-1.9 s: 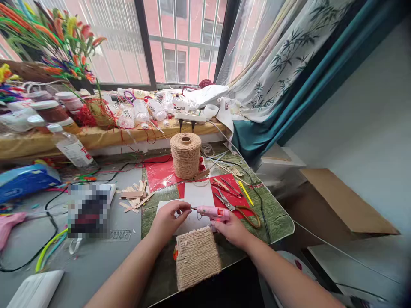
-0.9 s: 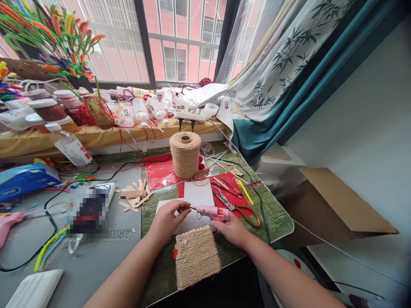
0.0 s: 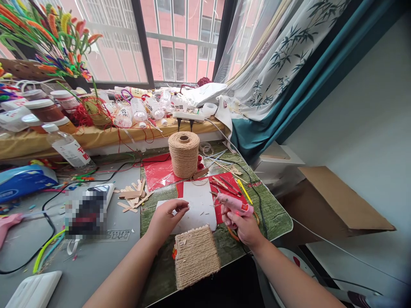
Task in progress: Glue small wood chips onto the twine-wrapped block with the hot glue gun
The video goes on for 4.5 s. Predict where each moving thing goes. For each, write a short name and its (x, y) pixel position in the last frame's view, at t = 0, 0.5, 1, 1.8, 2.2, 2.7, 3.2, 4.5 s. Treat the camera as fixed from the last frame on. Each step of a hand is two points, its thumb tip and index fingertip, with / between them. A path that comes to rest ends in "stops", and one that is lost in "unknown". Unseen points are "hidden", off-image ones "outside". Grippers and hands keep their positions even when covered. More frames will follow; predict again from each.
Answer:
small pink hot glue gun: (235, 204) (247, 201) (250, 204) (246, 205) (245, 204) stops
small wood chip: (189, 205) hidden hidden hidden hidden hidden hidden (196, 238)
left hand: (187, 207)/(188, 206) (198, 230)/(203, 231) (198, 235)/(202, 245) (198, 232)/(205, 225) (200, 234)/(208, 233) (204, 237)/(207, 239) (204, 236)/(209, 235) (166, 198)/(167, 199)
right hand: (227, 212)/(224, 212) (239, 207)/(236, 208) (243, 209)/(240, 211) (240, 210)/(236, 211) stops

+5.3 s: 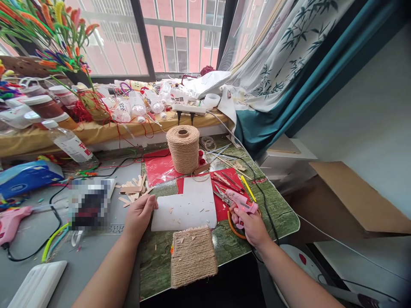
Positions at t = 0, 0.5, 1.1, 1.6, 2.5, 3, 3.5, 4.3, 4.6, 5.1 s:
small pink hot glue gun: (241, 201) (241, 201) (242, 203) (238, 203) (214, 199) stops
left hand: (154, 196)/(156, 208) (178, 194)/(181, 194) (181, 192)/(181, 194) (178, 193)/(178, 192) (173, 198)/(174, 195) (170, 194)/(170, 195) (176, 202)/(179, 204) (162, 192)/(166, 194) (175, 202)/(178, 200) (175, 203)/(176, 205)
right hand: (234, 207)/(232, 209) (235, 208)/(232, 209) (236, 209)/(232, 209) (231, 210)/(228, 209) (207, 206)/(206, 206) (207, 208)/(206, 207) (206, 208)/(202, 198) (206, 209)/(205, 207) (205, 208)/(203, 204) (205, 208)/(201, 199)

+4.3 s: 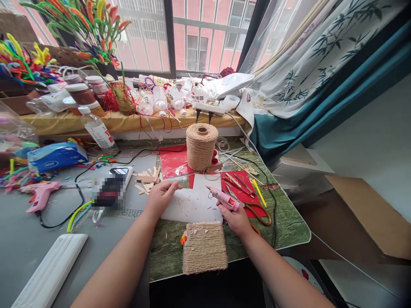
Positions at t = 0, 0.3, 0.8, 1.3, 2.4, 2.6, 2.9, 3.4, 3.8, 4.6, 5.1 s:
small pink hot glue gun: (225, 199) (225, 199) (225, 198) (223, 199) (225, 199) (225, 199) (225, 199) (225, 199) (226, 199) (215, 182) (207, 188)
left hand: (179, 184)/(181, 186) (189, 195)/(192, 194) (188, 196)/(189, 198) (185, 191)/(187, 189) (186, 197)/(192, 197) (184, 191)/(189, 189) (181, 185)/(183, 185) (172, 179)/(175, 182) (173, 180)/(174, 178) (189, 201)/(191, 203) (193, 205)/(194, 205)
right hand: (219, 205)/(218, 204) (218, 205)/(217, 201) (218, 205)/(214, 195) (219, 205)/(217, 203) (218, 205)/(214, 195) (219, 204)/(215, 195) (219, 205)/(216, 200) (218, 205)/(216, 201) (220, 204)/(218, 203) (205, 201)/(202, 179) (197, 205)/(195, 195)

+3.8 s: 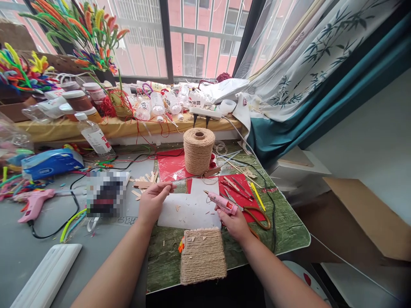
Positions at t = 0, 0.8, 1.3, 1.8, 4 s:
small pink hot glue gun: (223, 204) (212, 187) (203, 194) (204, 192) (260, 164)
left hand: (170, 186)/(171, 184) (187, 207)/(189, 209) (191, 212)/(191, 211) (190, 212)/(190, 210) (169, 185)/(170, 182)
right hand: (218, 210)/(216, 209) (202, 207)/(199, 185) (194, 212)/(192, 202) (198, 210)/(197, 207) (247, 170)/(250, 168)

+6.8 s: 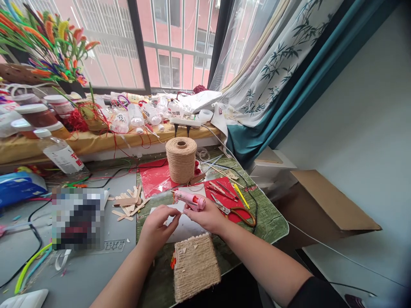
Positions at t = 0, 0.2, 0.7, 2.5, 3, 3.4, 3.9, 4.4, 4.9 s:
small pink hot glue gun: (191, 199) (196, 198) (199, 209) hidden (197, 211) (198, 210) (237, 196) stops
left hand: (178, 216)/(180, 216) (173, 211)/(174, 211) (170, 209)/(171, 209) (171, 209)/(172, 209) (170, 209)/(172, 209) (170, 208)/(171, 209) (171, 211)/(173, 212) (184, 271)/(192, 271) (182, 276)/(194, 269)
right hand: (181, 211)/(184, 207) (188, 208)/(186, 201) (195, 219)/(200, 220) unknown

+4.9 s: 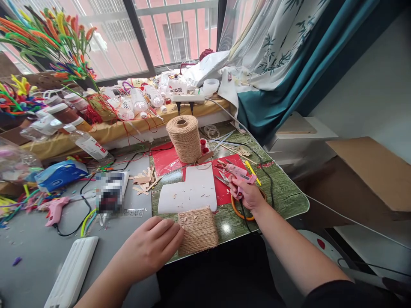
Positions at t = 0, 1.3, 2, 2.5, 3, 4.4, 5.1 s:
small pink hot glue gun: (241, 175) (240, 175) (239, 174) (239, 173) (241, 171) (256, 171) (269, 174)
left hand: (176, 240)/(188, 235) (182, 225)/(188, 210) (143, 189)/(146, 186) (166, 183)/(170, 181) (184, 203)/(189, 191) (166, 184)/(168, 181) (166, 183)/(170, 182)
right hand: (233, 179)/(232, 180) (232, 179)/(232, 181) (231, 179)/(231, 180) (231, 178)/(231, 178) (234, 176)/(233, 177) (247, 177)/(245, 170) (260, 178)/(260, 177)

